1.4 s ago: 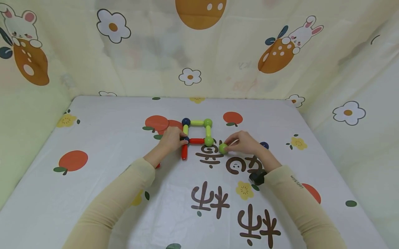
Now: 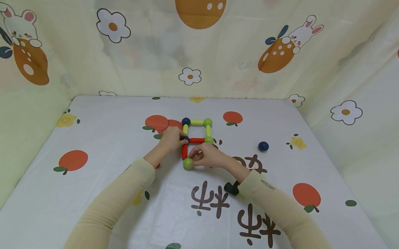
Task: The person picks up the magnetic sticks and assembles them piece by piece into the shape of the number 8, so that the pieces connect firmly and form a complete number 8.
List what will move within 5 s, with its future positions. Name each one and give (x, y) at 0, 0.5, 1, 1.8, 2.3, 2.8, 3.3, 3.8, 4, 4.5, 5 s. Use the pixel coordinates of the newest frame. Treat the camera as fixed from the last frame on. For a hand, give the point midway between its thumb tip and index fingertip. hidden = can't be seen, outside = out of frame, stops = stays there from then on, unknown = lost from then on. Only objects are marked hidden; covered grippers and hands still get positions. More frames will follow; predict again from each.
right hand: (196, 161) (191, 161) (191, 161) (192, 160) (201, 152) (210, 141) (214, 139) stops

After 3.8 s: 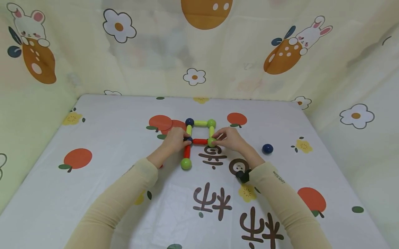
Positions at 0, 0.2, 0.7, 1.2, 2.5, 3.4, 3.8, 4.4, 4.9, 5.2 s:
red magnetic stick: hidden hidden hidden (158, 159) (155, 159) (155, 157) (160, 153) (178, 148) (193, 151) (197, 158)
left hand: (198, 140) (198, 140) (198, 139) (196, 140) (162, 156) (160, 156) (165, 152) (183, 147) (199, 151) (203, 157)

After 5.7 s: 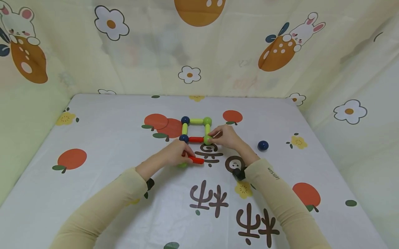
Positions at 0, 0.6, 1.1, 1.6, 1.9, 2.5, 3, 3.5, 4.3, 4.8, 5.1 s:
left hand: (201, 159) (201, 162) (196, 161) stops
right hand: (215, 138) (215, 138) (214, 138) (215, 138) (215, 138) (215, 138) (223, 137) (242, 135) (265, 140) (266, 143) (261, 144)

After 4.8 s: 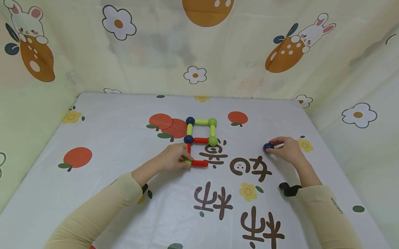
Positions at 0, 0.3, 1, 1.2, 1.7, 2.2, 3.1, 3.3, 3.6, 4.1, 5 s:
dark blue magnetic ball: (268, 147) (263, 149) (246, 151) (242, 152) (231, 155) (222, 160) (213, 164) stops
right hand: (271, 145) (267, 147) (251, 149) (247, 150) (237, 153) (229, 157) (220, 162) stops

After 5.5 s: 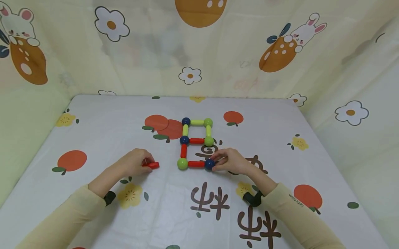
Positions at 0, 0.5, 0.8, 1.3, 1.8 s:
red magnetic stick: (151, 165) (160, 155) (171, 148) (191, 149) (200, 151)
left hand: (161, 166) (169, 156) (179, 150) (199, 147) (207, 151)

